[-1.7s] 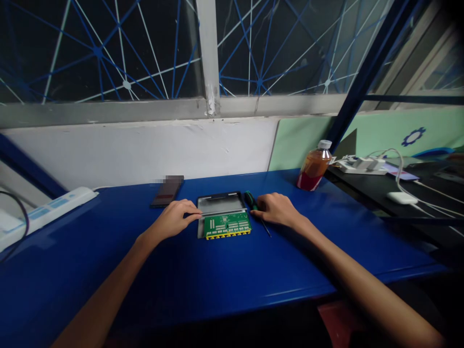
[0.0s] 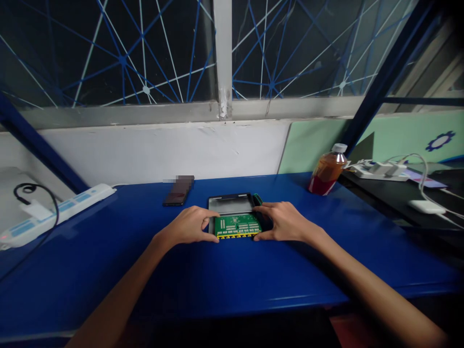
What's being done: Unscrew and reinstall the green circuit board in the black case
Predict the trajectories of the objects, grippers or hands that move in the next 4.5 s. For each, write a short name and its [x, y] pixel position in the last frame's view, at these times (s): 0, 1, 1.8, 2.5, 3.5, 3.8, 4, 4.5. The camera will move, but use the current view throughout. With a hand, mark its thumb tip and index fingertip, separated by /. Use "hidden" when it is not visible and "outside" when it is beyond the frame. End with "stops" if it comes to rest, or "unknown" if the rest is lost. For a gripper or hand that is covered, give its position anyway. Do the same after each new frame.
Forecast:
green circuit board on black base plate: [236, 226] [235, 214] [233, 208] [231, 211] [233, 213] [232, 213] [233, 213] [230, 218]
left hand: [217, 240]/[220, 218] [208, 229]/[209, 218] [210, 213]/[207, 217] [211, 210]/[203, 221] [212, 211]/[208, 215] [217, 221]/[217, 196] [219, 235]/[222, 203] [208, 239]/[215, 212]
right hand: [256, 238]/[253, 210] [258, 217]/[253, 213] [255, 206]/[257, 210] [252, 209]/[259, 210] [252, 218]/[255, 210] [252, 219]/[253, 207] [251, 221]/[249, 205] [249, 229]/[245, 208]

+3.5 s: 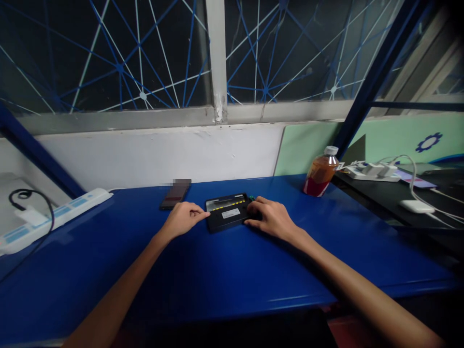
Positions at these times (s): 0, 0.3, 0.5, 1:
left hand: [208, 214]/[205, 218] [213, 224]/[213, 199] [215, 238]/[218, 205] [205, 242]/[211, 214]
right hand: [247, 221]/[251, 212] [247, 221]/[248, 209] [247, 223]/[245, 207] [244, 232]/[241, 210]

